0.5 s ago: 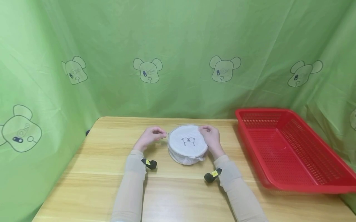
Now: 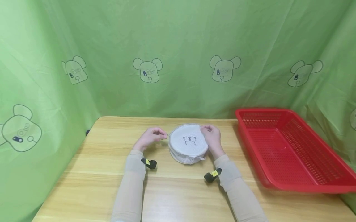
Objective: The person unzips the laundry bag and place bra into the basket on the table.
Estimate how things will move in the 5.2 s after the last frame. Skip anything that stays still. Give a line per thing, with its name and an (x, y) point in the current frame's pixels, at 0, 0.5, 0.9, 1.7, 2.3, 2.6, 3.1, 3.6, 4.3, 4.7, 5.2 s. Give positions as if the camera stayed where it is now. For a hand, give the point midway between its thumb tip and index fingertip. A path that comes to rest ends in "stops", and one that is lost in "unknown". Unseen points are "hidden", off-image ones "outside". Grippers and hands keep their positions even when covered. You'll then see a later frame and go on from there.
left hand: (176, 136) (176, 138) (176, 138) (173, 133) (174, 130) (174, 130) (174, 130) (172, 130) (171, 130) (172, 131) (173, 132)
right hand: (209, 128) (210, 127) (211, 127) (208, 124) (206, 125) (206, 126) (207, 130) (203, 134) (204, 134) (205, 134) (207, 132)

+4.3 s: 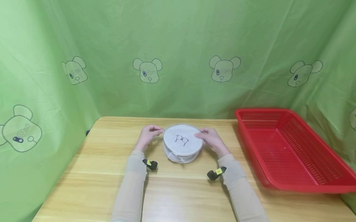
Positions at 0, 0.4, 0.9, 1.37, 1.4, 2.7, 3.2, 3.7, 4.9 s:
right hand: (204, 134) (205, 134) (207, 132) (207, 131) (207, 131) (208, 131) (208, 128) (206, 125) (203, 133)

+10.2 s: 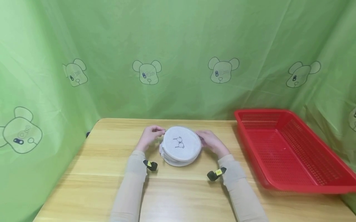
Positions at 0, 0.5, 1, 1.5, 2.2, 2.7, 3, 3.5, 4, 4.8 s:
left hand: (174, 131) (173, 131) (172, 131) (172, 133) (171, 134) (170, 135) (170, 135) (170, 138) stops

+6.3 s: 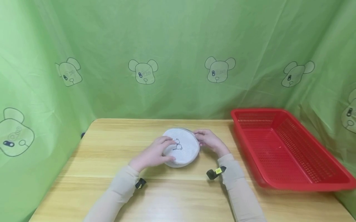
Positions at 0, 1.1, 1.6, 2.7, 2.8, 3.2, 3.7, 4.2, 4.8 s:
left hand: (184, 150) (181, 152) (192, 153) (196, 156) (196, 156) (196, 153) (193, 148) (190, 141) (181, 132)
right hand: (202, 135) (203, 144) stops

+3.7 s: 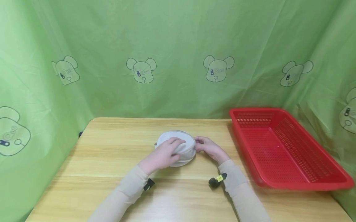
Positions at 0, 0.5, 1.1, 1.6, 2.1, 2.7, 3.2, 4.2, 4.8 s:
left hand: (191, 147) (188, 141) (180, 132) (170, 128) (161, 124) (150, 123) (140, 126) (133, 131) (129, 135)

